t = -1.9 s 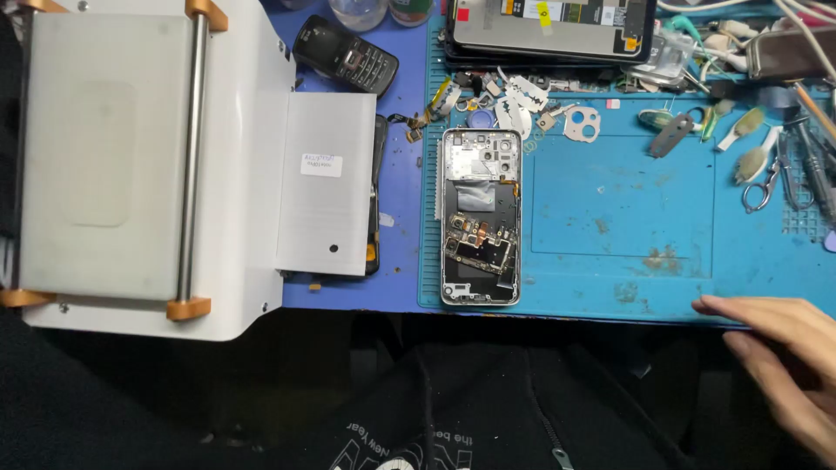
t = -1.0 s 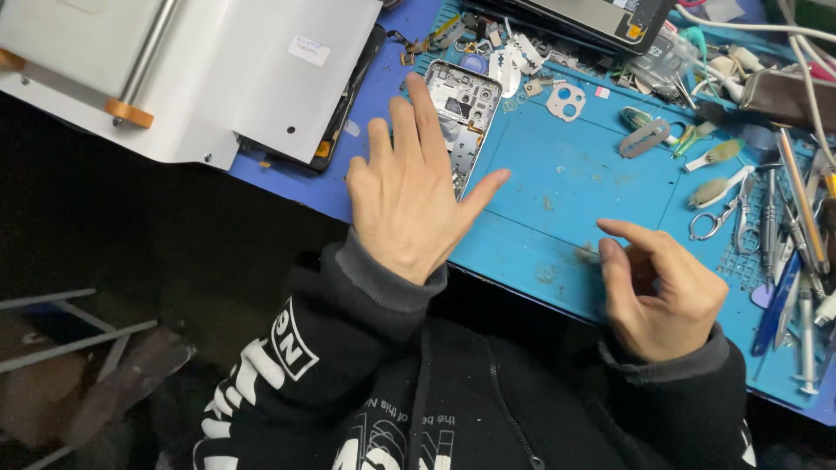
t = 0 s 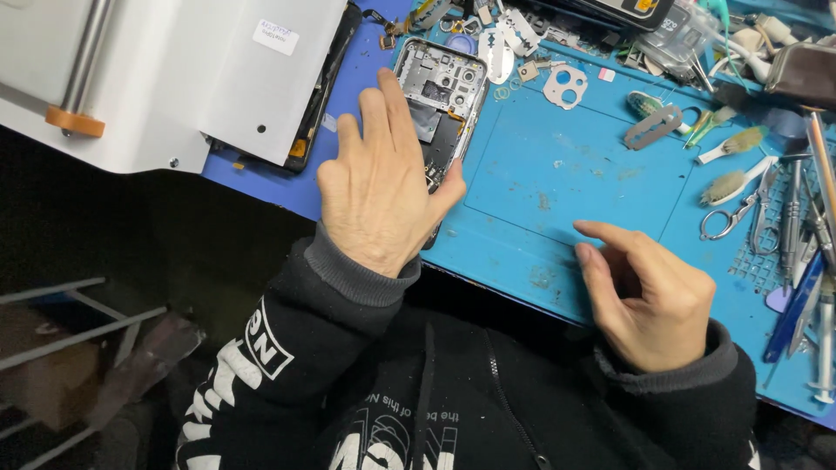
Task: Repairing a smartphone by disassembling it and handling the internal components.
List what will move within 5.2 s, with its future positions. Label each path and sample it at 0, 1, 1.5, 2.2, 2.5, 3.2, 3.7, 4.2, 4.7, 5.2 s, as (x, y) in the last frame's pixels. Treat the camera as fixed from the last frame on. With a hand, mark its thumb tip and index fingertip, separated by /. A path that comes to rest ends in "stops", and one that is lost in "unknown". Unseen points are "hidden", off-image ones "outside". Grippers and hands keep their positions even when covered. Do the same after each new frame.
silver phone housing with circuit board: (431, 124) (570, 168) (611, 210) (608, 224) (612, 223) (612, 225) (601, 226) (561, 218) (459, 146) (440, 133)
black phone midframe: hidden (375, 141) (375, 141) (375, 141) (375, 141) (375, 141) (397, 133) (314, 93) (326, 117) (176, 70)
white phone battery with yellow edges: hidden (380, 158) (380, 158) (380, 158) (380, 158) (380, 158) (406, 142) (321, 107) (341, 135) (194, 82)
tan rubber band: hidden (409, 92) (409, 92) (441, 79) (433, 50) outside stops
left hand: (457, 159)/(378, 70) (558, 235)/(510, 111) (375, 160)/(342, 133) (413, 50)/(415, 45) outside (462, 175)/(363, 59) (439, 166)/(371, 58) (377, 119)/outside (406, 154)/outside (285, 124)/outside
right hand: (584, 245)/(587, 225) (564, 213)/(547, 157) (641, 233)/(625, 182) (638, 247)/(622, 191) (641, 246)/(626, 191) (643, 253)/(628, 197) (631, 251)/(617, 197) (596, 233)/(578, 183) (468, 159)/(487, 117) (514, 211)/(508, 147)

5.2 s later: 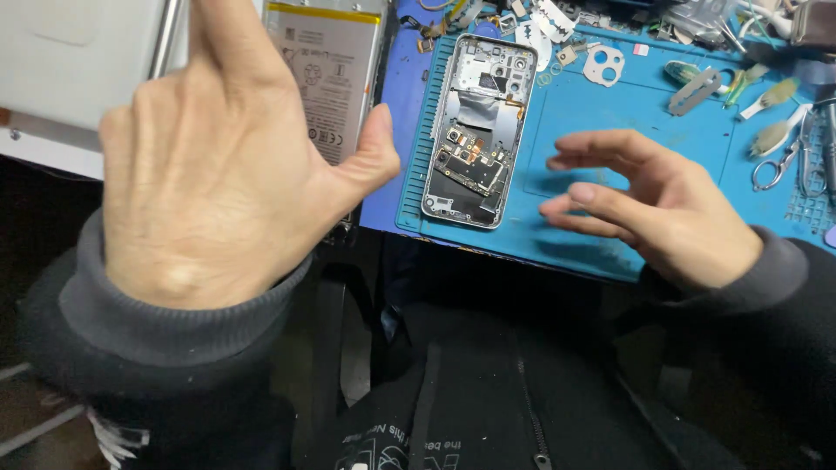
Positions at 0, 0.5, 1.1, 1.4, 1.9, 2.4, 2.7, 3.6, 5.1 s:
black phone midframe: (320, 72) (616, 186) (704, 194) (681, 170) (761, 159) (742, 188) (737, 186) (726, 184) (721, 220)
white phone battery with yellow edges: (321, 85) (590, 199) (685, 209) (667, 175) (767, 147) (747, 173) (745, 173) (743, 167) (724, 203)
left hand: (363, 129)/(217, 8) (616, 256)/(581, 145) (517, 214)/(425, 127) (491, 199)/(426, 124) (688, 267)/(621, 123) (649, 250)/(632, 119) (647, 249)/(624, 118) (641, 242)/(617, 117) (625, 203)/(629, 183)
right hand: (581, 195)/(563, 135) (652, 230)/(630, 181) (751, 209)/(732, 187) (722, 197)/(716, 152) (750, 212)/(719, 168) outside/(822, 188) outside/(810, 190) (785, 246)/(828, 173) (785, 276)/outside

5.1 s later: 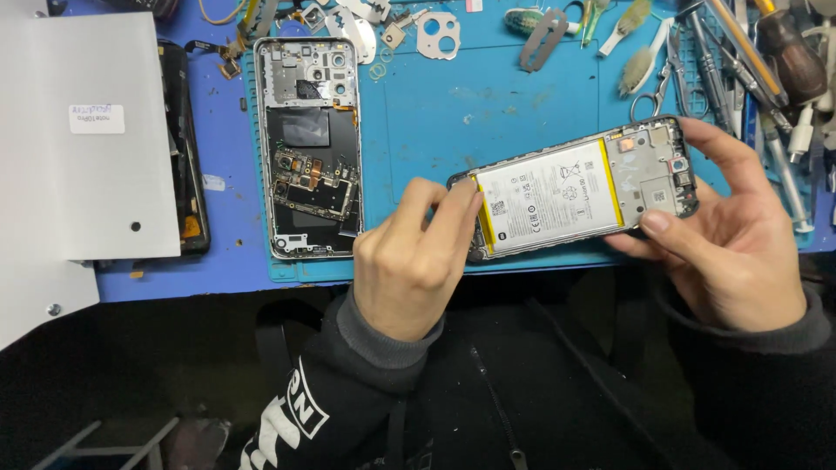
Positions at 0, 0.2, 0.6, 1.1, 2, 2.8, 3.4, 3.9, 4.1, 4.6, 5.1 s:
black phone midframe: (572, 189) (565, 197) (564, 198) (547, 208) (551, 208) (533, 213) (526, 238) (526, 238) (526, 238) (526, 238) (576, 228)
white phone battery with yellow edges: (549, 196) (544, 201) (544, 204) (539, 210) (537, 210) (543, 207) (525, 162) (310, 132) stops
left hand: (473, 199)/(466, 181) (458, 211)/(469, 180) (466, 208)/(471, 181) (459, 205)/(470, 186) (512, 275)/(486, 164) (504, 278)/(450, 138) (462, 258)/(432, 198) (230, 230)/(166, 186) (224, 249)/(159, 218) (429, 288)/(422, 256) (522, 283)/(528, 163)
right hand: (652, 221)/(684, 122) (641, 223)/(669, 128) (633, 226)/(672, 127) (633, 238)/(666, 148) (545, 253)/(549, 158) (565, 214)/(577, 163) (558, 194)/(549, 141) (348, 120)/(351, 105) (335, 115)/(340, 94) (435, 63)/(421, 43) (776, 214)/(763, 187)

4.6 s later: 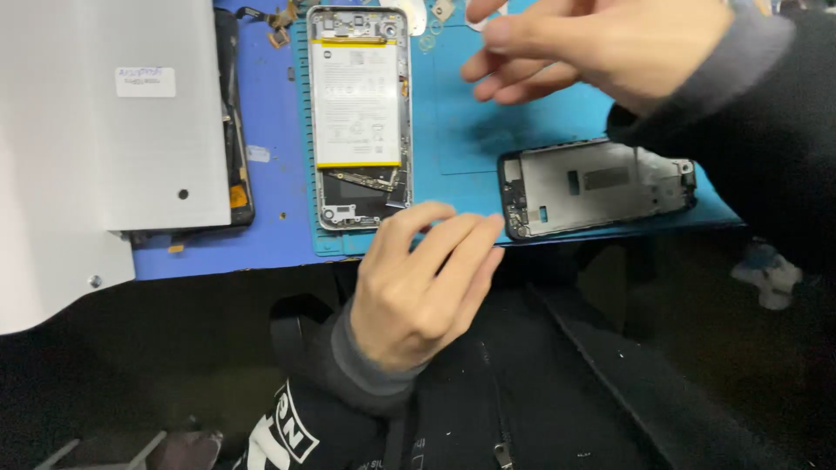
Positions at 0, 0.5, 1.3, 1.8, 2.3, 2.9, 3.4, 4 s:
black phone midframe: (597, 188) (636, 186) (613, 167) (612, 161) (601, 162) (594, 164) (591, 166) (570, 170)
left hand: (489, 251)/(490, 213) (572, 250)/(593, 121) (551, 238)/(481, 118) (537, 230)/(465, 109) (532, 231)/(461, 112) (531, 235)/(458, 113) (530, 239)/(466, 122) (596, 250)/(502, 111)
right hand: (500, 28)/(478, 16) (816, 180)/(799, 157) (721, 180)/(723, 133) (739, 191)/(734, 132) (730, 190)/(726, 133) (725, 187)/(720, 133) (722, 185)/(713, 133) (667, 170)/(643, 128)

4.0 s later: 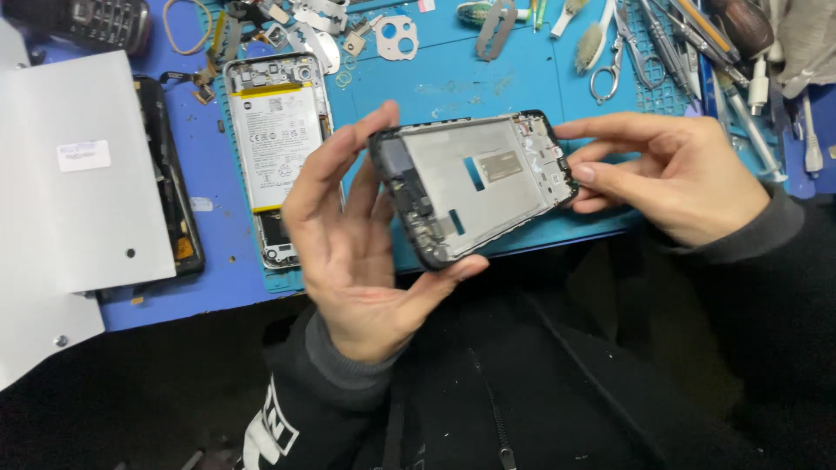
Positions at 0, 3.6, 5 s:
black phone midframe: (481, 183) (475, 218) (475, 218)
left hand: (483, 264)/(347, 148) (507, 364)/(521, 346) (415, 259)/(395, 233)
right hand: (592, 170)/(569, 130) (670, 206)/(677, 186) (499, 217)/(464, 212)

